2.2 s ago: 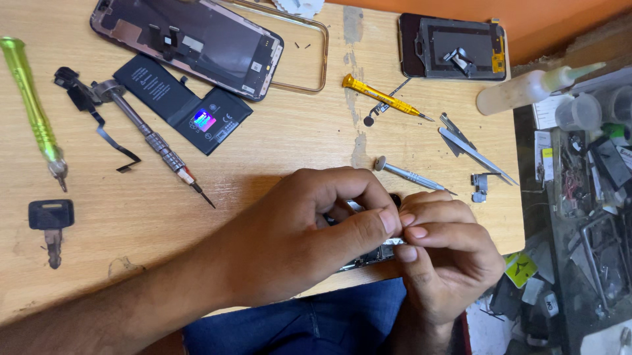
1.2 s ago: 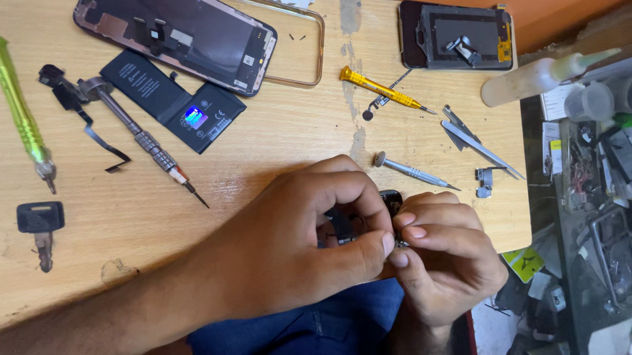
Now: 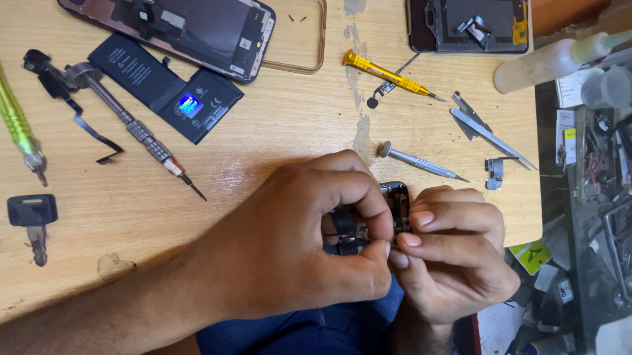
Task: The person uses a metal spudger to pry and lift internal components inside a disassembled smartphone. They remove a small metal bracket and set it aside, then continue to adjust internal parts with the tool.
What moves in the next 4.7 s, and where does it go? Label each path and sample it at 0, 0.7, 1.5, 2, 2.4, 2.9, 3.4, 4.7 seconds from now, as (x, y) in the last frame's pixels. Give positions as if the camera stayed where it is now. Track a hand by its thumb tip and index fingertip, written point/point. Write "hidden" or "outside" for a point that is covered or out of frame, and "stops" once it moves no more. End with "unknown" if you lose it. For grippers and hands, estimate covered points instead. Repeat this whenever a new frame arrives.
small metal bracket: (394, 246) (401, 244) (409, 249) (399, 242) (407, 237) (402, 254) (417, 247) (419, 264)
left hand: (385, 275)/(376, 249) (392, 262)/(382, 252) (396, 281)/(383, 258) (388, 267)/(378, 240) (392, 257)/(373, 246) (390, 271)/(380, 267) (390, 307)/(384, 263) (414, 328)/(403, 278)
right hand: (390, 241)/(412, 235) (402, 240)/(420, 232) (412, 250)/(427, 238) (397, 235)/(419, 227) (408, 235)/(431, 228) (401, 252)/(421, 246) (429, 236)/(445, 225) (414, 250)/(424, 248)

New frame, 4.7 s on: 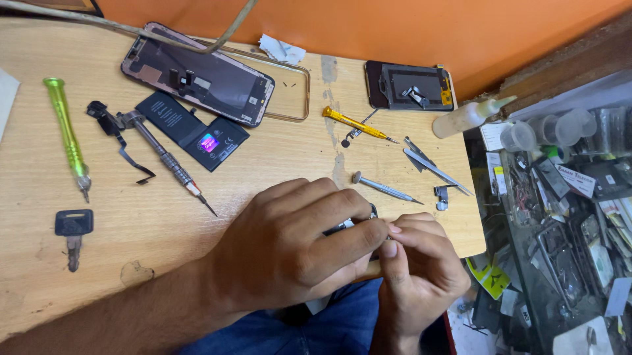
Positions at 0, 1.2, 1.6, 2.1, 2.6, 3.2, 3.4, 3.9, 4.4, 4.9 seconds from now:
small metal bracket: (388, 238) (386, 245) (389, 247) (384, 243) (380, 237) (375, 243) (388, 247) (394, 246) (385, 247) (383, 246)
left hand: (388, 270)/(377, 233) (377, 251)/(375, 236) (381, 258)/(375, 238) (369, 256)/(363, 246) (374, 241)/(356, 234) (369, 250)/(358, 238) (364, 256)/(356, 241) (376, 259)/(368, 245) (374, 246)/(362, 234) (368, 253)/(356, 243)
right hand: (386, 237)/(392, 236) (385, 246)/(392, 242) (383, 248)/(394, 244) (386, 248)/(393, 241) (378, 240)/(386, 233) (379, 243)/(387, 243) (403, 249)/(402, 244) (403, 252)/(401, 247) (394, 252)/(393, 248) (391, 246)/(391, 242)

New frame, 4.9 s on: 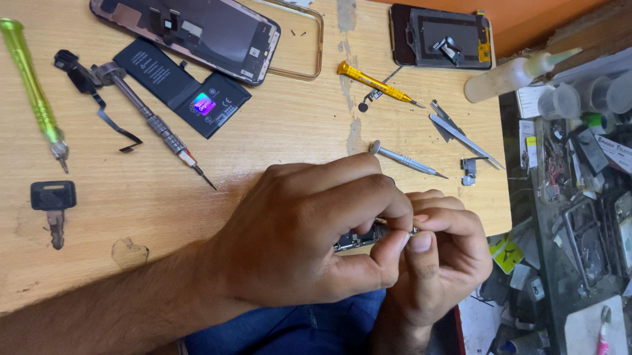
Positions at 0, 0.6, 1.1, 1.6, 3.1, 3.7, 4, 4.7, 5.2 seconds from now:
small metal bracket: (413, 232) (411, 234) (412, 241) (413, 231) (410, 230) (408, 225) (412, 227) (438, 225) (435, 231)
left hand: (397, 242)/(385, 230) (395, 256)/(385, 236) (400, 256)/(393, 244) (404, 241)/(386, 229) (403, 229)/(384, 225) (405, 226)/(390, 218) (401, 232)/(392, 221) (411, 226)/(415, 212) (409, 236)/(416, 217)
right hand: (420, 230)/(418, 224) (417, 231)/(423, 226) (418, 243)/(421, 236) (419, 234)/(419, 227) (409, 229)/(419, 225) (411, 219)/(421, 222) (413, 224)/(425, 224) (440, 234)/(434, 231) (430, 229)/(434, 227)

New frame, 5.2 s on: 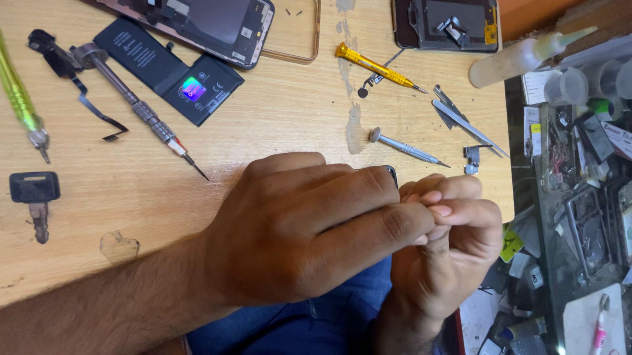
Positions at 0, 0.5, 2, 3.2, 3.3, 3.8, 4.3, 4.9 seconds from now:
small metal bracket: (435, 228) (431, 235) (428, 239) (365, 179) (365, 178) (372, 174) (373, 180) (369, 176)
left hand: (406, 236)/(414, 215) (413, 240)/(411, 222) (422, 265)/(423, 225) (349, 195)/(339, 176) (347, 196)/(338, 175) (347, 195)/(352, 176) (339, 200)/(338, 188) (343, 201)/(336, 189)
right hand: (429, 225)/(433, 222) (435, 223)/(441, 226) (439, 231)/(444, 231) (373, 182)/(383, 174) (373, 183)/(383, 174) (380, 180)/(389, 171) (381, 183)/(392, 174) (379, 194)/(382, 177)

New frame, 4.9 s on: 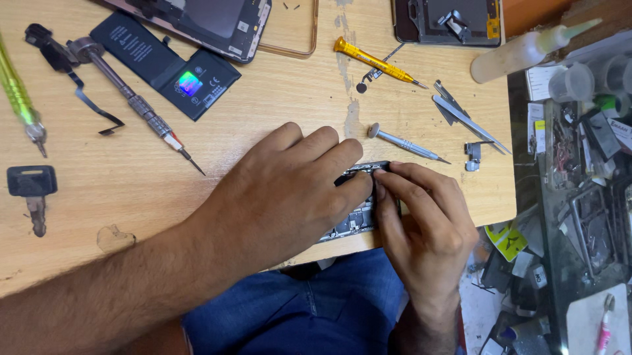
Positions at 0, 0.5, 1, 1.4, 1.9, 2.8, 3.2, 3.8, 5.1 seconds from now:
small metal bracket: (370, 171) (374, 166) (379, 158) (377, 152) (375, 165) (387, 173) (385, 173) (392, 180) (390, 179)
left hand: (344, 196)/(337, 184) (357, 212)/(344, 187) (358, 217)/(352, 180) (363, 220)/(353, 173) (347, 184)/(351, 164) (362, 180)/(358, 156) (365, 171)/(355, 154) (310, 179)/(318, 159) (303, 177)/(320, 159)
right hand: (381, 189)/(383, 172) (381, 193)/(382, 168) (381, 187)/(385, 162) (379, 186)/(381, 161) (382, 190)/(383, 169) (386, 194)/(386, 173) (386, 191)/(388, 174) (390, 197)/(391, 180) (375, 202)/(375, 180)

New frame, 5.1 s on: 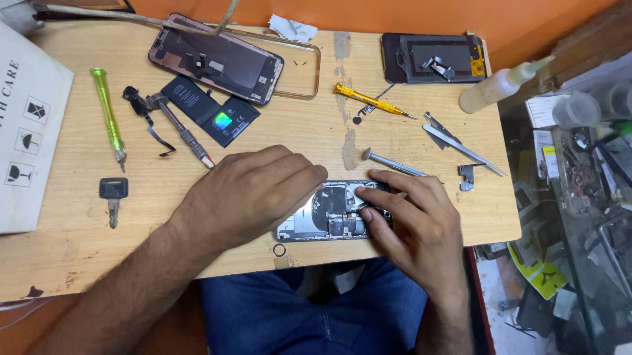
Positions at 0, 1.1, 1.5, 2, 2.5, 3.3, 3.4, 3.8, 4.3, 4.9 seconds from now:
silver precision screwdriver: (398, 166) (427, 137) (505, 196) (435, 107) (371, 93) (431, 157) (433, 159) (438, 169) (440, 175) (477, 206)
left hand: (303, 188)/(315, 173) (201, 216)/(205, 224) (217, 224)/(226, 218) (266, 97)/(275, 90) (281, 125)/(285, 118) (337, 182)/(325, 163) (338, 184)/(328, 165) (339, 185)/(327, 167) (339, 186)/(329, 167) (301, 227)/(294, 159)
right hand: (366, 210)/(363, 190) (426, 157)/(430, 144) (485, 209)/(526, 179) (411, 120)/(497, 65) (355, 111)/(396, 40) (398, 165)/(503, 124) (399, 166)/(506, 126) (399, 177)/(518, 148) (397, 178)/(514, 158) (452, 206)/(554, 208)

